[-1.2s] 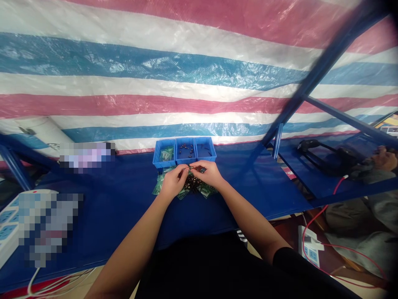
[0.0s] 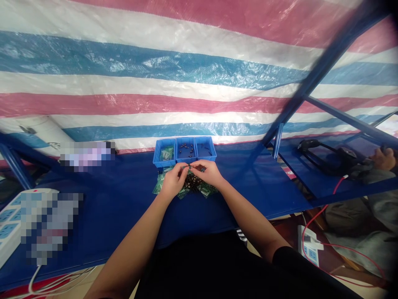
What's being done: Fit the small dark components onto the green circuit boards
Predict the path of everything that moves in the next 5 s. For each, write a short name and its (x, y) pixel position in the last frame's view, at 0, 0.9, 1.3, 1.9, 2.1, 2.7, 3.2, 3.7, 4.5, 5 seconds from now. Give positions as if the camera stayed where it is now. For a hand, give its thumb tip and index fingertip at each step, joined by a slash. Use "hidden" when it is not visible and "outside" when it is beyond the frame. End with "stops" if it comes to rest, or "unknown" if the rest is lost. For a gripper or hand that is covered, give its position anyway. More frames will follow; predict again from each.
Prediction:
small dark component: (190, 165) (190, 166) (189, 167) (198, 158) hidden hidden hidden hidden hidden hidden
small dark component: hidden hidden hidden hidden hidden (198, 172) (195, 167) (192, 167) stops
right hand: (192, 170)/(190, 166) (192, 169)/(190, 165) (192, 171)/(190, 167) (201, 159)/(198, 158) (203, 164)/(201, 163) (198, 175)/(198, 175) (197, 170)/(196, 167) (194, 172)/(192, 167) stops

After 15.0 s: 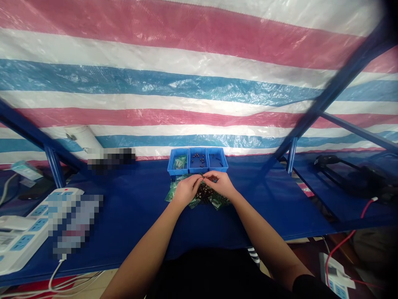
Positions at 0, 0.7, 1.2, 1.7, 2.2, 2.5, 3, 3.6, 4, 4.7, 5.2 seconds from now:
small dark component: (203, 176) (204, 176) (204, 176) (204, 176) (204, 176) (204, 175) (204, 176) (204, 176) (204, 176) (203, 176) (209, 170)
right hand: (205, 180)/(203, 177) (206, 180)/(203, 177) (206, 180)/(203, 177) (206, 181)/(203, 177) (205, 180)/(203, 177) (206, 181)/(203, 175) (206, 180)/(203, 176) (206, 180)/(203, 176) (206, 179)/(204, 176) (206, 180)/(203, 176) (212, 173)/(211, 169)

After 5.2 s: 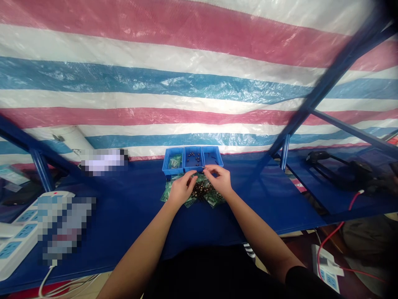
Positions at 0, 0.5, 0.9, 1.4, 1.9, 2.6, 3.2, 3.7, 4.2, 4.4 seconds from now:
small dark component: hidden hidden hidden hidden (199, 187) (203, 175) stops
right hand: (207, 172)/(206, 167) (208, 169)/(205, 167) (200, 187)/(199, 183) (199, 199)/(199, 192) (200, 188)/(200, 188) (201, 181)/(203, 174) (203, 180)/(201, 177) stops

